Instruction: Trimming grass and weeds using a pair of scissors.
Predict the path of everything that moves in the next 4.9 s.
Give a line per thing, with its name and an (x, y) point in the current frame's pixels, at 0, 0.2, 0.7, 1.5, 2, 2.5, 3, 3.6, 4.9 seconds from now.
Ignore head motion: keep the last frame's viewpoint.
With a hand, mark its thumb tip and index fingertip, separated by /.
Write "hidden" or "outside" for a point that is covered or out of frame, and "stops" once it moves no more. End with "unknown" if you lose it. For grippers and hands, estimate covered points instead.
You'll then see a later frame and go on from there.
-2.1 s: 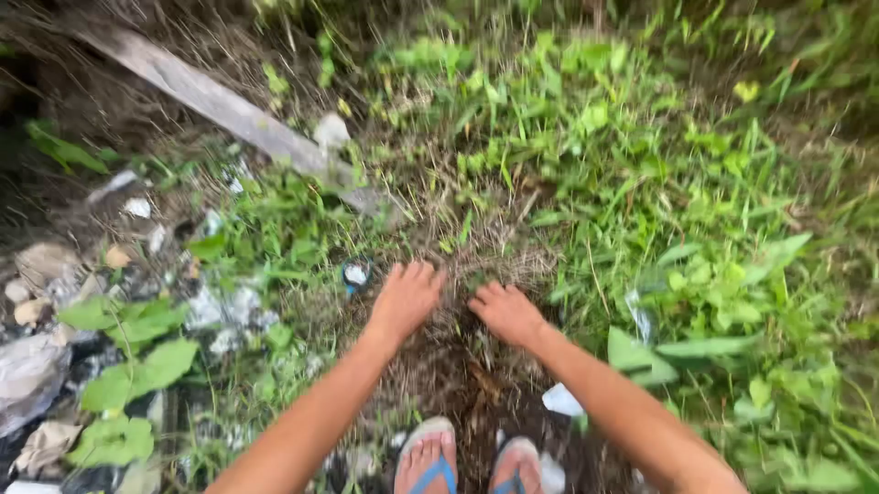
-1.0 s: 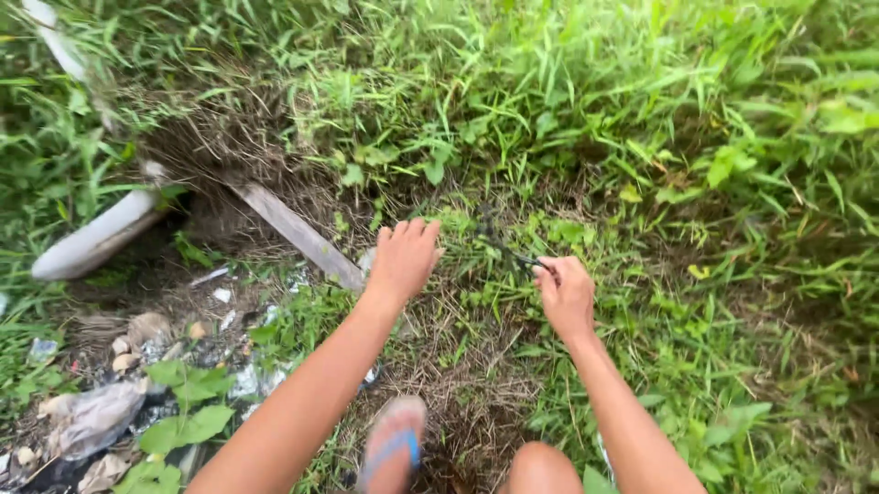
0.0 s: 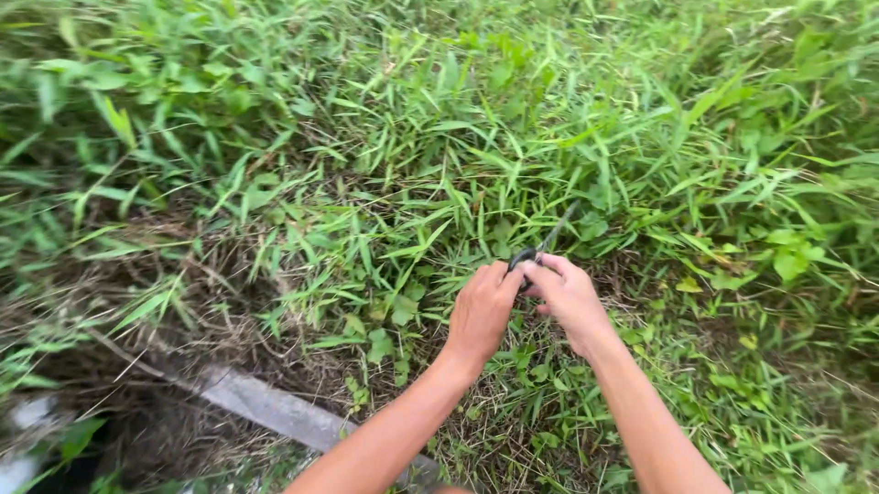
black-handled scissors: (538, 250) (539, 251) (561, 224) (512, 209) (506, 197) (572, 160) (556, 214) (472, 205) (528, 207)
left hand: (523, 284)/(518, 280) (523, 287)/(535, 278) (449, 191)/(453, 173) (453, 174)/(436, 182) (442, 147)/(429, 153) (458, 170)/(446, 179) (450, 203)/(425, 189) (421, 176)/(419, 184) (431, 244)/(402, 222)
right hand: (524, 262)/(534, 256) (528, 264)/(537, 251) (560, 248)/(563, 223) (532, 235)/(533, 205) (523, 222)/(521, 202) (565, 192)/(579, 163) (564, 248)/(566, 218) (490, 231)/(487, 208) (534, 232)/(532, 211)

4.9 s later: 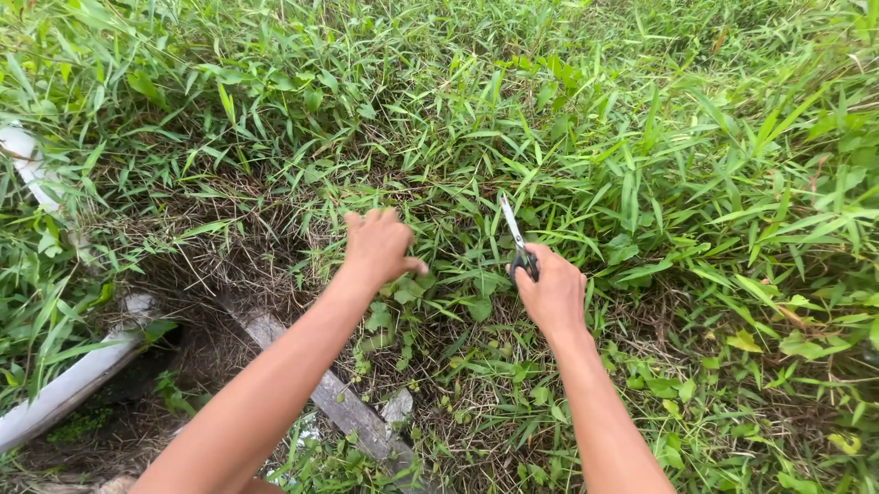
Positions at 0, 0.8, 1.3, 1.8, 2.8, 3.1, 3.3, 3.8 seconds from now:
black-handled scissors: (519, 244) (424, 245) (428, 242) (478, 255) (383, 259) (456, 251) (402, 234) (344, 234)
left hand: (425, 267)/(404, 245) (414, 207)/(403, 218) (396, 196)/(389, 214) (309, 212)/(307, 217) (308, 202)/(311, 207) (299, 205)/(282, 188) (287, 214)/(286, 217) (250, 200)/(253, 209)
right hand: (522, 268)/(524, 249) (431, 266)/(437, 238) (440, 261)/(439, 247) (485, 279)/(494, 252) (396, 278)/(392, 256) (459, 275)/(474, 246) (410, 257)/(415, 227) (366, 242)/(356, 228)

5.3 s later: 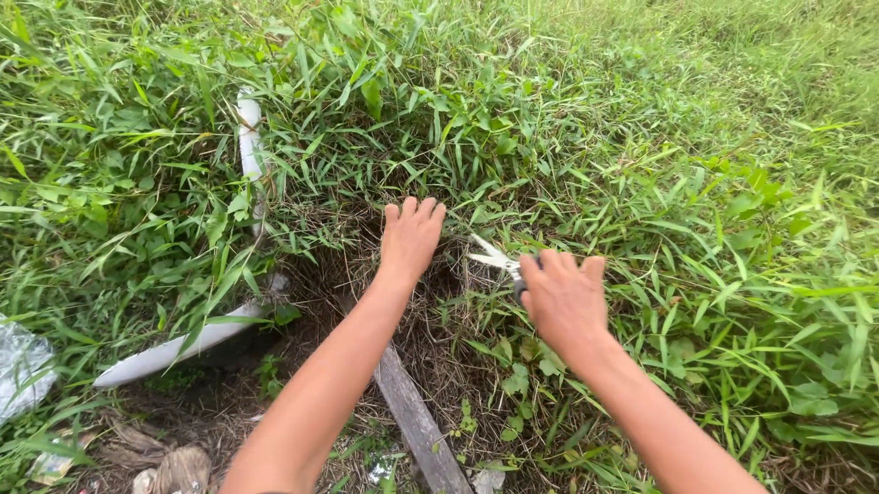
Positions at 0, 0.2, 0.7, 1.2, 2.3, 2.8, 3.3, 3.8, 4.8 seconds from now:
black-handled scissors: (510, 266) (530, 268) (479, 249) (578, 297) (540, 333) (611, 375) (636, 355) (572, 301) (524, 314)
left hand: (420, 227)/(436, 210) (428, 235)/(430, 238) (451, 249)/(448, 254) (414, 281)/(401, 250) (507, 314)/(499, 318) (479, 305)/(476, 295) (552, 279)/(541, 279) (523, 236)/(523, 252) (433, 260)/(411, 224)
right hand: (530, 290)/(530, 262) (550, 294)/(549, 262) (510, 267)/(502, 255) (587, 324)/(591, 295) (561, 349)/(554, 325) (624, 410)/(628, 368) (645, 381)/(651, 357) (582, 319)/(580, 298) (543, 342)/(538, 302)

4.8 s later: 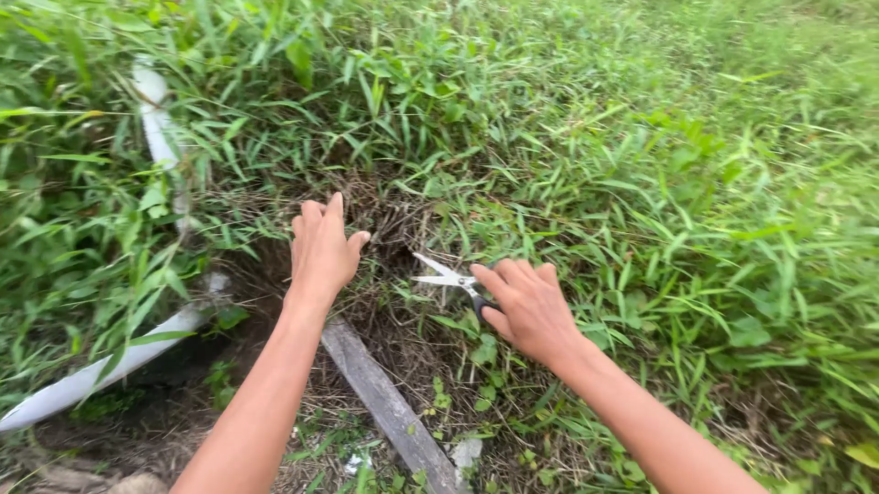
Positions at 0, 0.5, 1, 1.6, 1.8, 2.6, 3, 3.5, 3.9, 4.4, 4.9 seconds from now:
black-handled scissors: (464, 283) (592, 289) (512, 248) (552, 255) (521, 250) (493, 252) (494, 256) (546, 269) (498, 264) (552, 286) (701, 419)
left hand: (363, 238)/(336, 202) (509, 240)/(512, 222) (485, 208)/(484, 222) (464, 234)/(459, 241) (453, 231)/(452, 238) (466, 227)/(460, 232) (446, 223)/(450, 237) (399, 272)/(370, 222) (452, 233)/(442, 234) (461, 223)/(451, 226) (566, 340)/(562, 336)
right hand: (485, 307)/(477, 269) (601, 319)/(604, 290) (523, 264)/(521, 244) (564, 280)/(566, 250) (533, 270)/(534, 243) (510, 270)/(507, 249) (509, 270)/(506, 255) (560, 292)/(560, 263) (511, 286)/(512, 260) (567, 313)/(566, 279) (706, 451)/(706, 424)

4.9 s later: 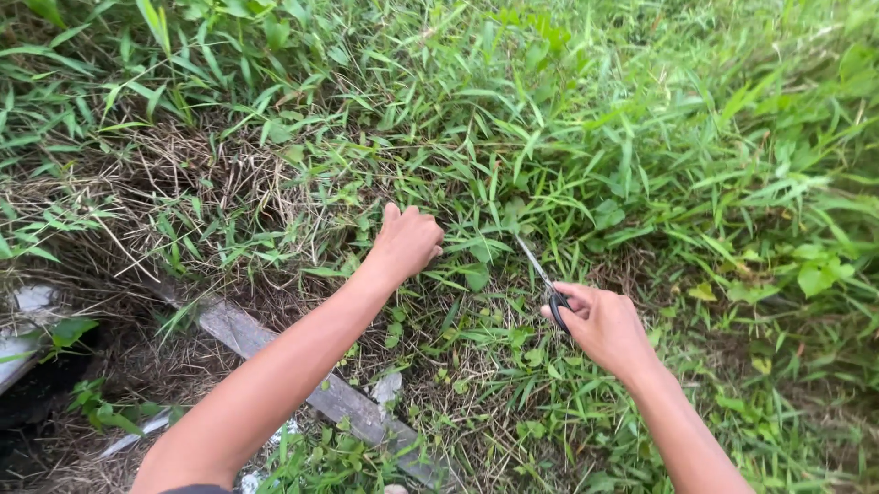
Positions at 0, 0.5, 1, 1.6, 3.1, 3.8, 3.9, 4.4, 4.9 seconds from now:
black-handled scissors: (549, 287) (521, 278) (495, 277) (540, 268) (509, 276) (483, 252) (487, 255) (464, 274) (460, 267)
left hand: (436, 250)/(432, 247) (468, 279)/(440, 270) (449, 267)/(442, 272) (415, 243)/(402, 244) (437, 245)/(434, 250) (390, 236)/(377, 235) (392, 262)/(375, 251) (397, 228)/(394, 236) (403, 221)/(391, 221)
right hand: (554, 314)/(556, 289) (530, 295)/(527, 275) (508, 286)/(507, 268) (548, 293)/(551, 270) (525, 297)/(522, 271) (497, 273)/(495, 249) (502, 275)/(498, 252) (481, 291)/(476, 269) (480, 282)/(477, 265)

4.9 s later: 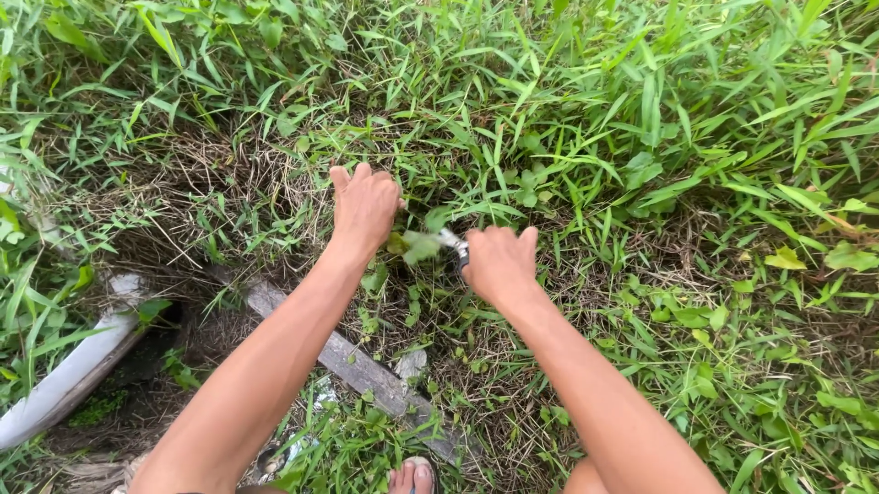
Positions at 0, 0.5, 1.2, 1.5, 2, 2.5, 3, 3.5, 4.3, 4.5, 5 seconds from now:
black-handled scissors: (459, 247) (468, 226) (472, 262) (450, 252) (434, 249) (436, 246) (536, 251) (572, 254) (491, 219) (456, 196) (365, 198)
thin vine stem with leaf: hidden hidden hidden hidden hidden hidden hidden hidden (418, 167) (388, 143) (287, 146)
left hand: (401, 200)/(388, 200) (390, 188)/(382, 191) (388, 242)/(390, 248) (399, 237)/(397, 243) (396, 239)/(392, 245) (334, 259)/(313, 231) (420, 237)/(429, 236) (455, 250)/(451, 247) (361, 171)/(363, 184) (348, 173)/(351, 184) (274, 135)/(282, 153)
right hand: (480, 263)/(480, 244) (488, 243)/(480, 226) (494, 283)/(487, 256) (468, 269)/(463, 245) (461, 260)/(451, 241) (447, 273)/(451, 235) (545, 273)/(548, 251) (584, 281)/(587, 249) (499, 256)/(505, 214) (470, 230)/(474, 187) (381, 229)/(385, 188)

